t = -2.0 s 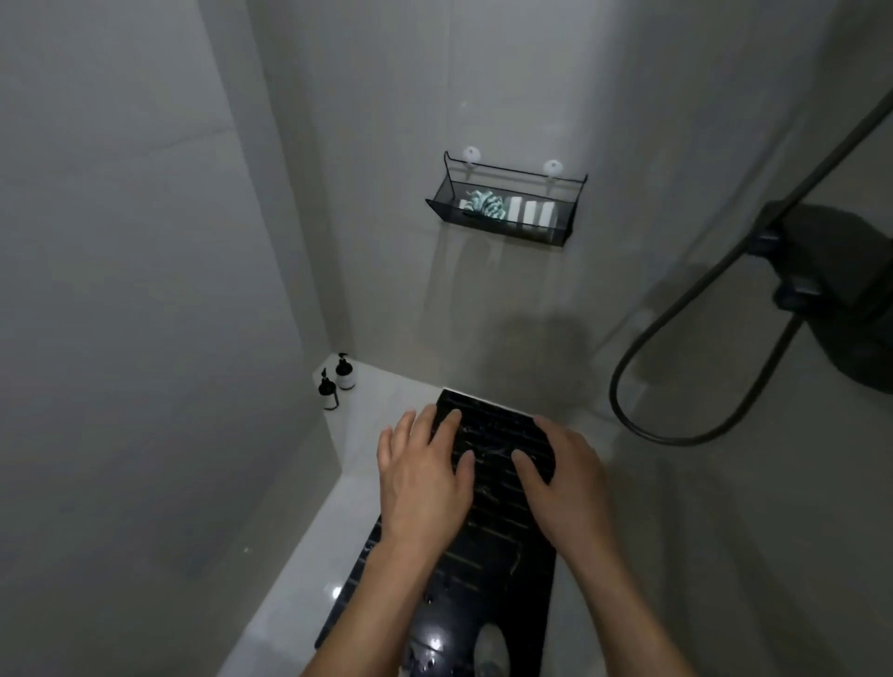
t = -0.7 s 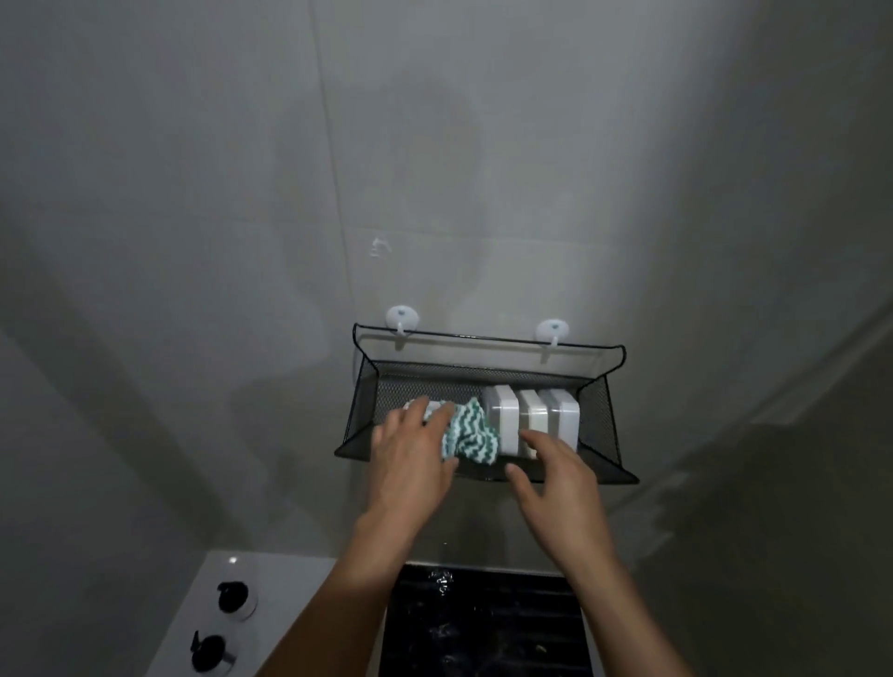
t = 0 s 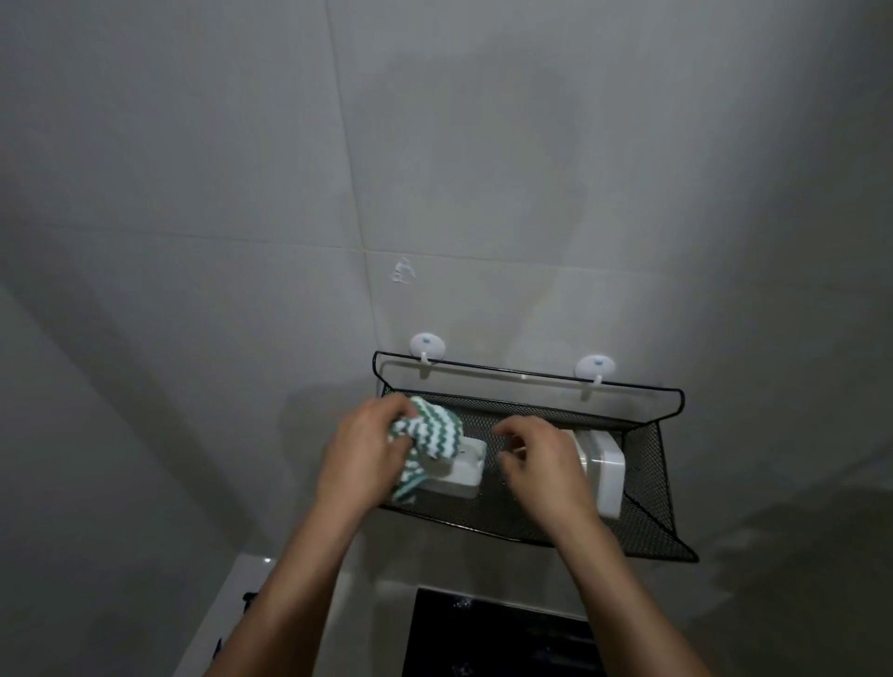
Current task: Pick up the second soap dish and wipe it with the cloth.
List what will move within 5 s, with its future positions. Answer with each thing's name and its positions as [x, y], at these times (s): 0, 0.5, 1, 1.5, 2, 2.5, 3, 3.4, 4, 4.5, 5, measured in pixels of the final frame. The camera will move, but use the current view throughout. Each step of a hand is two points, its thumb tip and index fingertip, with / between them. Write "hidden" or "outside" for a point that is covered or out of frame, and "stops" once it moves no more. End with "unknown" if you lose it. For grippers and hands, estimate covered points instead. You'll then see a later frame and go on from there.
green and white striped cloth: [424, 438] [365, 440] [416, 407] [481, 401] [469, 398] [461, 399] [456, 368] [466, 392] [468, 391] [471, 408] [496, 411]
white soap dish with clear hinged lid: [455, 466] [435, 457] [452, 430] [513, 424] [512, 425] [521, 426] [515, 402] [524, 380] [522, 403] [530, 383] [538, 373]
left hand: [403, 438]/[413, 420] [342, 439]/[347, 422] [380, 418]/[409, 381] [474, 413]/[484, 401] [460, 401]/[475, 374] [454, 390]/[461, 370] [448, 363]/[458, 338] [459, 382]/[452, 364] [472, 387]/[470, 367] [476, 411]/[470, 383] [499, 428]/[493, 411]
right hand: [507, 454]/[494, 430] [438, 481]/[429, 438] [455, 456]/[451, 428] [509, 454]/[498, 417] [528, 452]/[519, 406] [556, 442]/[546, 395] [563, 414]/[548, 399] [549, 401]/[562, 359] [546, 426]/[529, 410] [546, 399]/[536, 388] [538, 392]/[552, 395]

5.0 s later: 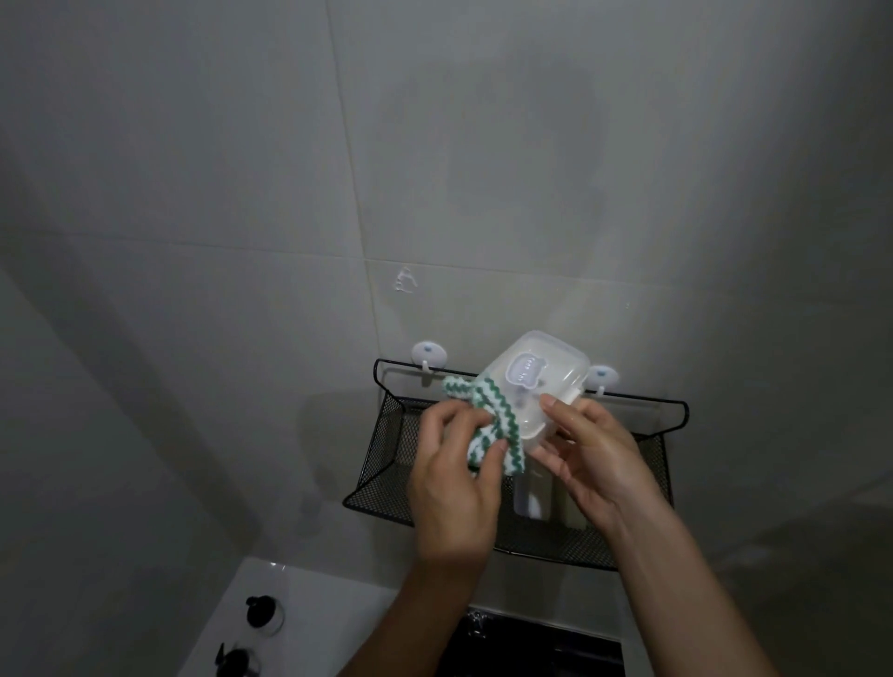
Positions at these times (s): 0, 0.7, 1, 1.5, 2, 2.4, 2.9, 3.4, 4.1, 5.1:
green and white striped cloth: [494, 422] [491, 402] [526, 401] [520, 401] [507, 397] [495, 417] [444, 431] [468, 384] [515, 393] [527, 375]
white soap dish with clear hinged lid: [536, 384] [529, 406] [539, 416] [542, 417] [535, 411] [536, 412] [512, 420] [518, 427] [521, 412] [542, 387]
left hand: [497, 438]/[490, 421] [490, 421]/[496, 392] [516, 431]/[536, 399] [516, 429]/[527, 399] [479, 411]/[509, 382] [507, 477]/[510, 401] [472, 411]/[462, 367] [481, 404]/[469, 360] [517, 450]/[547, 400] [551, 410]/[519, 330]
right hand: [536, 402]/[551, 406] [528, 427]/[528, 402] [534, 437]/[528, 409] [546, 439]/[536, 409] [551, 433]/[541, 412] [541, 409]/[574, 357] [550, 432]/[553, 415] [546, 438]/[540, 431] [547, 424]/[533, 407] [541, 422]/[544, 391]

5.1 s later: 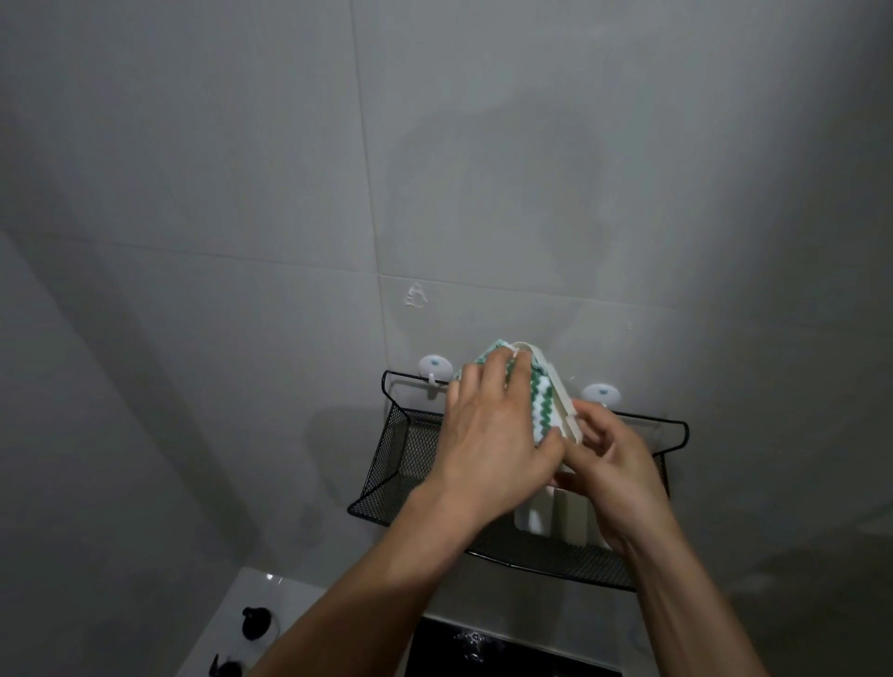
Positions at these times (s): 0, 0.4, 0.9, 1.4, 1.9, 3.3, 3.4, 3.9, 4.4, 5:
green and white striped cloth: [530, 389] [511, 388] [527, 393] [531, 385] [528, 396] [555, 423] [541, 421] [531, 453] [482, 452] [469, 492]
white soap dish with clear hinged lid: [544, 402] [542, 399] [546, 405] [554, 416] [550, 415] [540, 415] [537, 409] [548, 423] [566, 426] [549, 426]
left hand: [552, 424]/[523, 346] [522, 404]/[496, 365] [505, 436]/[536, 370] [528, 426]/[565, 386] [506, 411]/[530, 371] [547, 418]/[554, 385] [575, 427]/[579, 393] [512, 448]/[528, 434] [457, 445]/[470, 429] [475, 409]/[484, 419]
right hand: [542, 437]/[546, 406] [548, 439]/[560, 402] [540, 442]/[547, 401] [561, 433]/[564, 403] [558, 438]/[569, 405] [567, 418]/[572, 372] [575, 416]/[574, 371] [580, 426]/[584, 375] [601, 434]/[606, 393] [592, 444]/[586, 399]

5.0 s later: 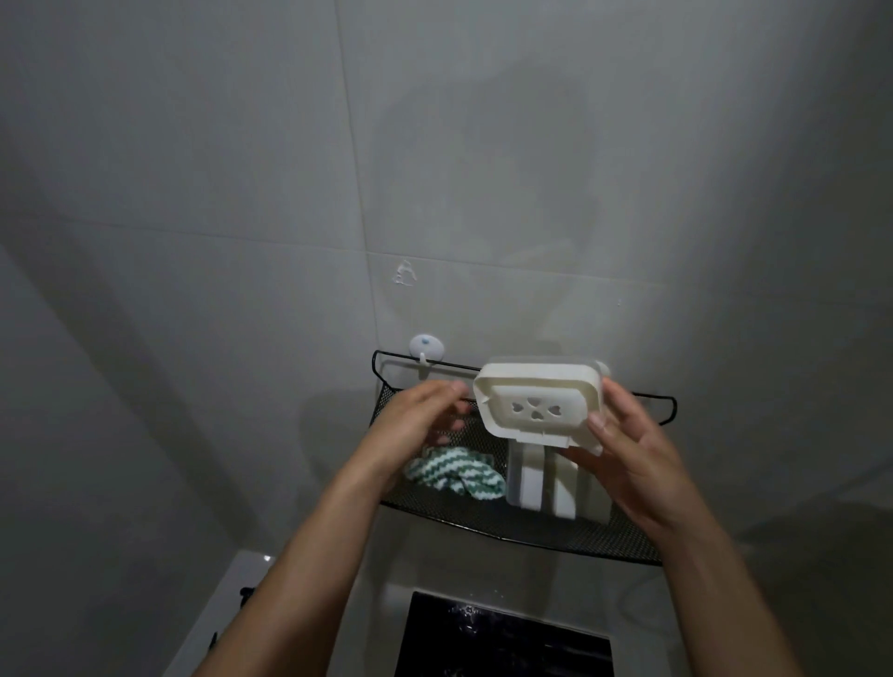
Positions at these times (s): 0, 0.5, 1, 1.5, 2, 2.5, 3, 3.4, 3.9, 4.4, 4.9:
green and white striped cloth: [456, 472] [456, 472] [456, 472] [456, 472] [456, 472] [456, 472] [470, 467] [469, 372] [484, 388] [540, 396] [486, 381]
white soap dish with clear hinged lid: [540, 402] [512, 390] [506, 390] [516, 401] [509, 414] [527, 421] [553, 421] [526, 416] [519, 415] [517, 411] [527, 403]
left hand: [466, 387]/[475, 396] [454, 391]/[450, 392] [456, 418]/[443, 382] [467, 418]/[452, 396] [455, 384]/[455, 381] [462, 410]/[459, 397] [452, 463]/[460, 455] [454, 391]/[456, 380] [506, 400]/[499, 402] [537, 378]/[532, 388] [557, 408]/[541, 399]
right hand: [583, 419]/[577, 375] [553, 421]/[551, 366] [557, 415]/[545, 384] [562, 430]/[556, 379] [551, 465]/[548, 381] [573, 438]/[556, 409] [595, 440]/[583, 411] [564, 436]/[557, 404] [541, 431]/[531, 404] [533, 429]/[523, 400] [556, 422]/[524, 391]

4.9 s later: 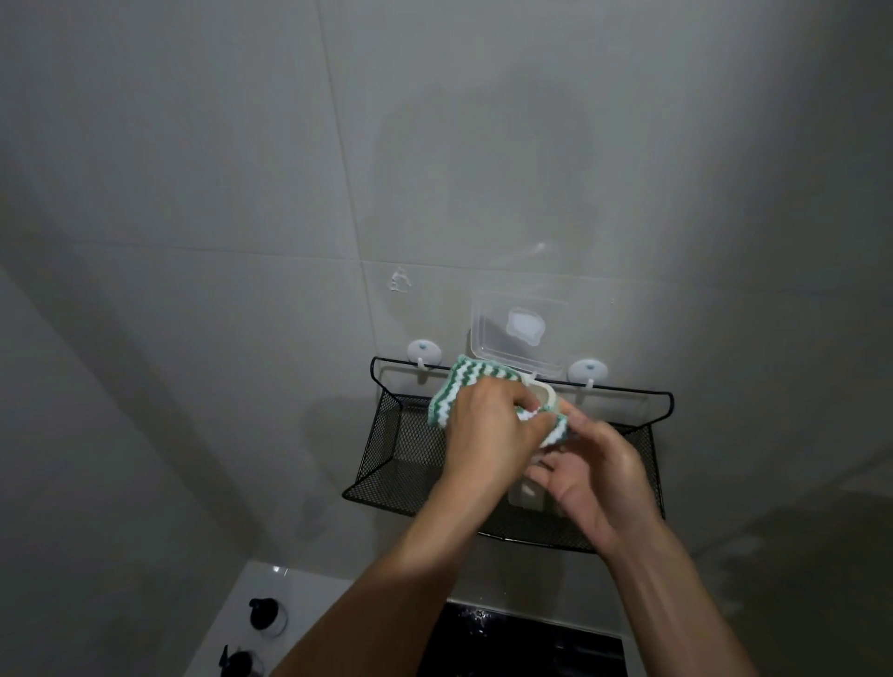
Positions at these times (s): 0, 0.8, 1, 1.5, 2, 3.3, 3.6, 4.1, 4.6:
green and white striped cloth: [481, 384] [490, 397] [502, 399] [496, 404] [515, 411] [459, 485] [443, 459] hidden hidden
white soap dish with clear hinged lid: [523, 403] [531, 424] [529, 421] [534, 434] [524, 437] [540, 431] [535, 440] [525, 465] [529, 390]
left hand: [553, 407]/[537, 399] [515, 456]/[520, 437] [551, 466]/[557, 445] [474, 458]/[487, 447] [522, 436]/[522, 397] [442, 472]/[452, 461] [440, 383]/[440, 372] [457, 398]/[462, 403] [456, 421]/[456, 416]
right hand: [553, 421]/[521, 392] [556, 426]/[538, 417] [548, 428]/[533, 411] [562, 445]/[545, 427] [545, 445]/[534, 424] [576, 439]/[568, 420] [571, 428]/[567, 421] [553, 422]/[547, 423] [584, 410]/[573, 410]

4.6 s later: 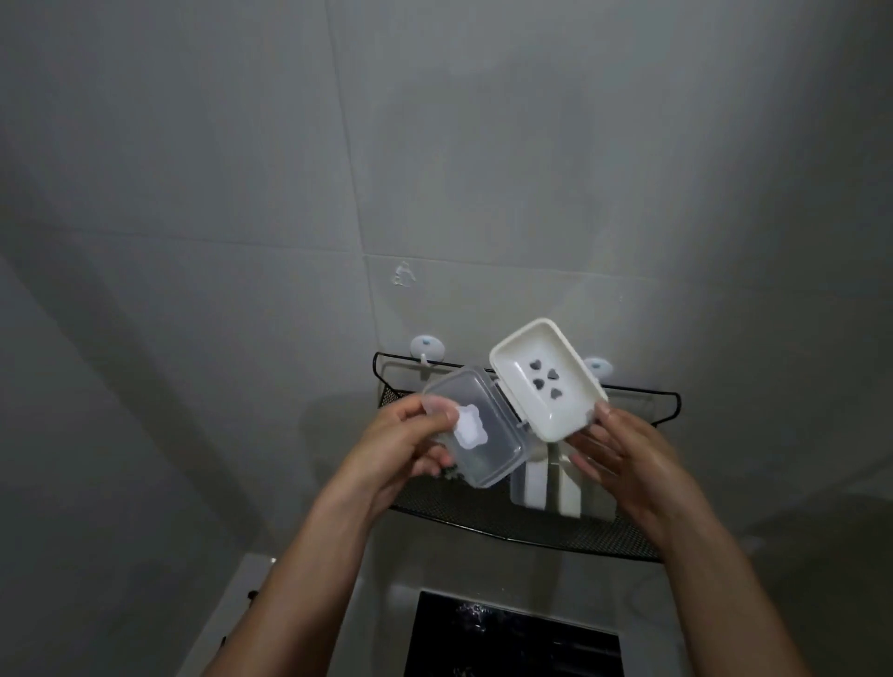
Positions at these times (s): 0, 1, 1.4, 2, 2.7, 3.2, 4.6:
green and white striped cloth: hidden [467, 465] [457, 436] [499, 404] [511, 398] [465, 408] [541, 418]
white soap dish with clear hinged lid: [534, 388] [574, 376] [581, 373] [540, 362] [547, 356] [528, 358] [558, 357]
left hand: [460, 419]/[460, 414] [459, 473]/[462, 443] [442, 438]/[439, 433] [534, 419]/[489, 402] [535, 426]/[554, 399] [523, 412]/[528, 414] [543, 457]/[568, 448]
right hand: [591, 410]/[579, 409] [595, 429]/[568, 426] [607, 427]/[577, 421] [560, 418]/[535, 411] [565, 415]/[536, 406] [549, 415]/[519, 409] [578, 415]/[551, 409]

